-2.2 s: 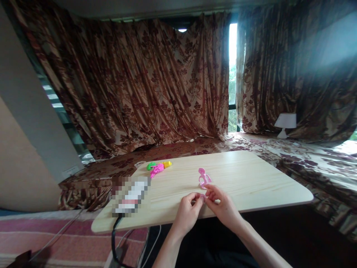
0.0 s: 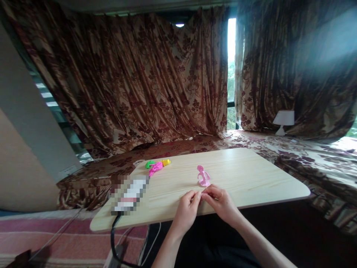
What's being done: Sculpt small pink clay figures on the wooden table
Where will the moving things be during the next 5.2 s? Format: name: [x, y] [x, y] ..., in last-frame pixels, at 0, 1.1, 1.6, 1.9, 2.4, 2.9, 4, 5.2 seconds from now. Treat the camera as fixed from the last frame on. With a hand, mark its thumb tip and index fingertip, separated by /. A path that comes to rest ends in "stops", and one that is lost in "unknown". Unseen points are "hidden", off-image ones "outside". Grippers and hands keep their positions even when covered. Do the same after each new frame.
small pink clay piece: [201, 195] [201, 195] [202, 194] [202, 193] [202, 192] [191, 188] [180, 184] [180, 184]
left hand: [201, 193]/[203, 201] [200, 192]/[202, 191] [205, 195]/[206, 188] [202, 193]/[204, 186] [202, 192]/[203, 189] [189, 187]/[189, 185] [199, 190]/[201, 189] [201, 192]/[204, 191]
right hand: [204, 195]/[202, 199] [205, 193]/[201, 194] [206, 194]/[203, 193] [205, 191]/[203, 190] [205, 192]/[201, 194] [215, 174]/[210, 174] [200, 180]/[200, 171] [206, 187]/[202, 182]

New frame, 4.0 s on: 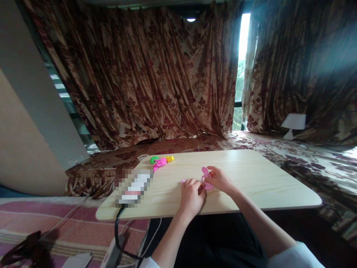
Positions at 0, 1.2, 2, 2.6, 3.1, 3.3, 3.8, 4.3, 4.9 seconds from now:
right hand: [205, 179]/[205, 170] [211, 186]/[207, 181] [216, 181]/[212, 183] [212, 182]/[208, 182] [212, 184]/[209, 185] [212, 183]/[208, 183] [213, 185]/[211, 184] [211, 183]/[208, 183] [213, 181]/[209, 179]

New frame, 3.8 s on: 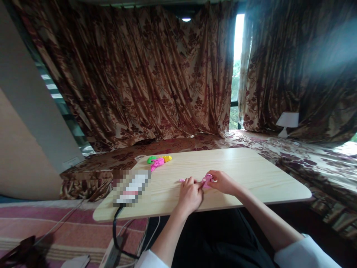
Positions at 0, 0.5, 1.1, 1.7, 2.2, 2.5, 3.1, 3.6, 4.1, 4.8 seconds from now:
left hand: [202, 187]/[205, 185] [201, 190]/[205, 187] [199, 192]/[205, 188] [204, 190]/[207, 188] [203, 190]/[206, 186] [206, 191]/[206, 188] [205, 193]/[206, 188] [195, 185]/[196, 176] [205, 177]/[207, 174] [205, 175]/[206, 176]
right hand: [209, 183]/[207, 182] [207, 181]/[204, 181] [209, 179]/[205, 178] [206, 178]/[203, 176] [206, 181]/[209, 184] [206, 182]/[206, 184] [208, 183]/[207, 184] [221, 185]/[213, 182] [218, 194]/[207, 189] [216, 194]/[207, 192]

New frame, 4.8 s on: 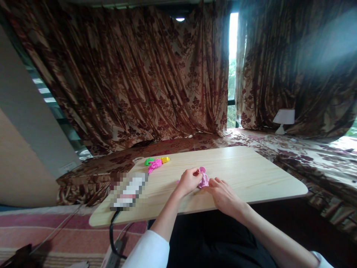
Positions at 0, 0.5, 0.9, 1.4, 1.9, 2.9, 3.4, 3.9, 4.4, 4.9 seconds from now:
left hand: [203, 175]/[204, 176] [202, 181]/[202, 174] [202, 183]/[202, 175] [202, 183]/[201, 171] [198, 184]/[193, 168] [208, 195]/[207, 187] [209, 195]/[208, 187] [209, 196]/[208, 188] [209, 196]/[208, 187] [204, 197]/[206, 190]
right hand: [214, 194]/[205, 192] [214, 194]/[205, 191] [214, 182]/[208, 176] [200, 177]/[200, 179] [203, 177]/[201, 177] [207, 177]/[203, 177] [212, 180]/[206, 177] [208, 177]/[204, 175] [204, 178]/[202, 178] [204, 178]/[202, 178]

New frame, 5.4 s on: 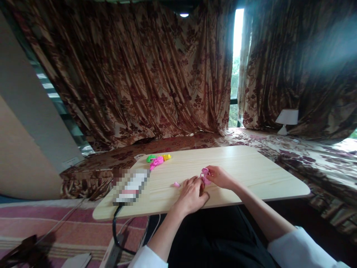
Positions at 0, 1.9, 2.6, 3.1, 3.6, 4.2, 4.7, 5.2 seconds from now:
small pink clay piece: [176, 184] [176, 184] [176, 184] [176, 184] [191, 188] [192, 187] [193, 187] [195, 188]
right hand: [207, 176]/[206, 178] [210, 176]/[208, 175] [212, 177]/[207, 176] [221, 183]/[216, 181] [193, 190]/[192, 186] [195, 188]/[194, 189] [195, 187]/[195, 186] [196, 187]/[194, 193]

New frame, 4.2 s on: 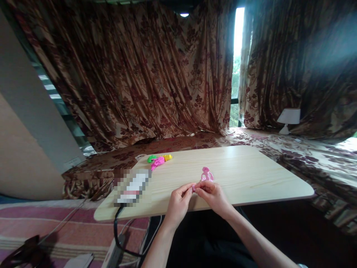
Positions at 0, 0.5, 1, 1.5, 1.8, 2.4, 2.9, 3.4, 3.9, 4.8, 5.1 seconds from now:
left hand: [193, 188]/[197, 184] [195, 189]/[198, 188] [195, 189]/[198, 185] [192, 187]/[195, 190] [195, 189]/[197, 189] [196, 190]/[200, 191] [195, 189]/[199, 192] [193, 186]/[196, 189] [196, 189]/[199, 184] stops

